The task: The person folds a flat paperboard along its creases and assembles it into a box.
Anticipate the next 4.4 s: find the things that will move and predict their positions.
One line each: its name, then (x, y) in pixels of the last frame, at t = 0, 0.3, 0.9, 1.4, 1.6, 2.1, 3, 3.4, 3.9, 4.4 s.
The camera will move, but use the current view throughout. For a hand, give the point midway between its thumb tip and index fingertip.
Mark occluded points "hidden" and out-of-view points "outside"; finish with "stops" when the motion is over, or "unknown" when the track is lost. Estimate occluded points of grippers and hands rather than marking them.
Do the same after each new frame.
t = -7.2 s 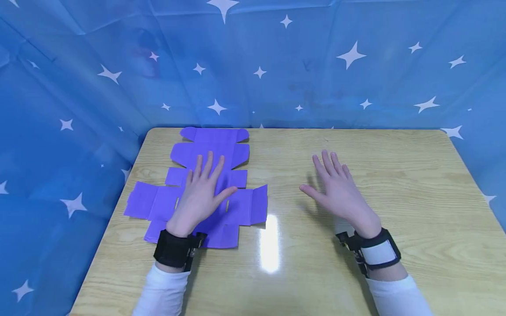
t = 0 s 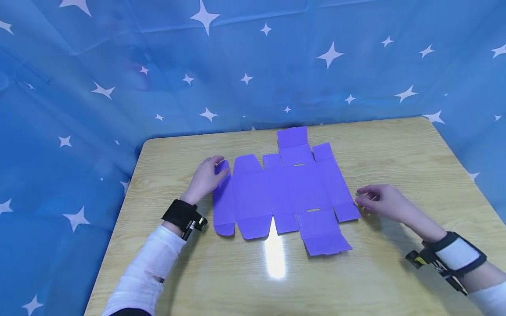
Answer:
left hand: (226, 163) (225, 168) (220, 201) (230, 173) (239, 169) (241, 185) (240, 198) (260, 189) (292, 218) (294, 221)
right hand: (354, 195) (352, 202) (337, 161) (357, 179) (356, 194) (346, 174) (339, 158) stops

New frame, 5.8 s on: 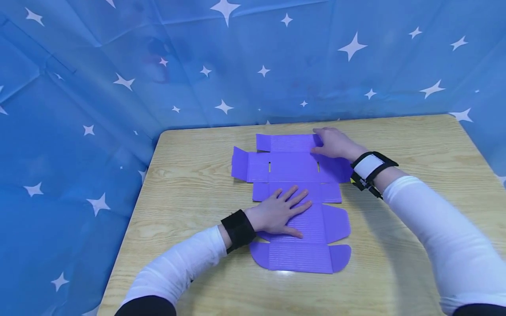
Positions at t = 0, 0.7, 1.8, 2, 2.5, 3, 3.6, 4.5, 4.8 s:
right hand: (311, 140) (314, 135) (316, 152) (314, 153) (314, 154) (313, 155) (313, 157) (310, 162) (309, 166)

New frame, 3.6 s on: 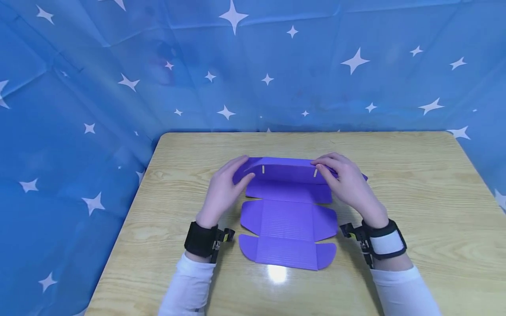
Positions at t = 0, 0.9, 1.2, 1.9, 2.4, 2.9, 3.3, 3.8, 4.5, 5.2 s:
left hand: (250, 165) (259, 170) (262, 173) (262, 179) (263, 179) (257, 180) (249, 180) (249, 184) (257, 183) (262, 181)
right hand: (313, 165) (311, 170) (310, 174) (307, 178) stops

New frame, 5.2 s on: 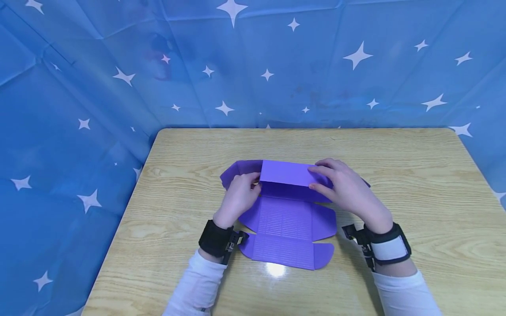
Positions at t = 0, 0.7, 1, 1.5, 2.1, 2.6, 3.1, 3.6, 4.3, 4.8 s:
left hand: (261, 179) (263, 179) (262, 179) (262, 180) (248, 163) (242, 172) (251, 180) (249, 185) (250, 181) (245, 193)

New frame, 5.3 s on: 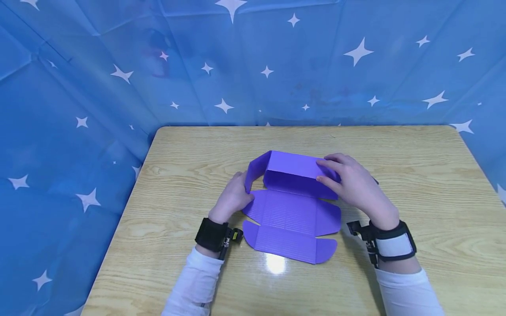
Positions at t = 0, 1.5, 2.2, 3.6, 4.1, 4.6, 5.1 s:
left hand: (251, 186) (268, 177) (273, 167) (268, 166) (268, 168) (268, 169) (266, 179)

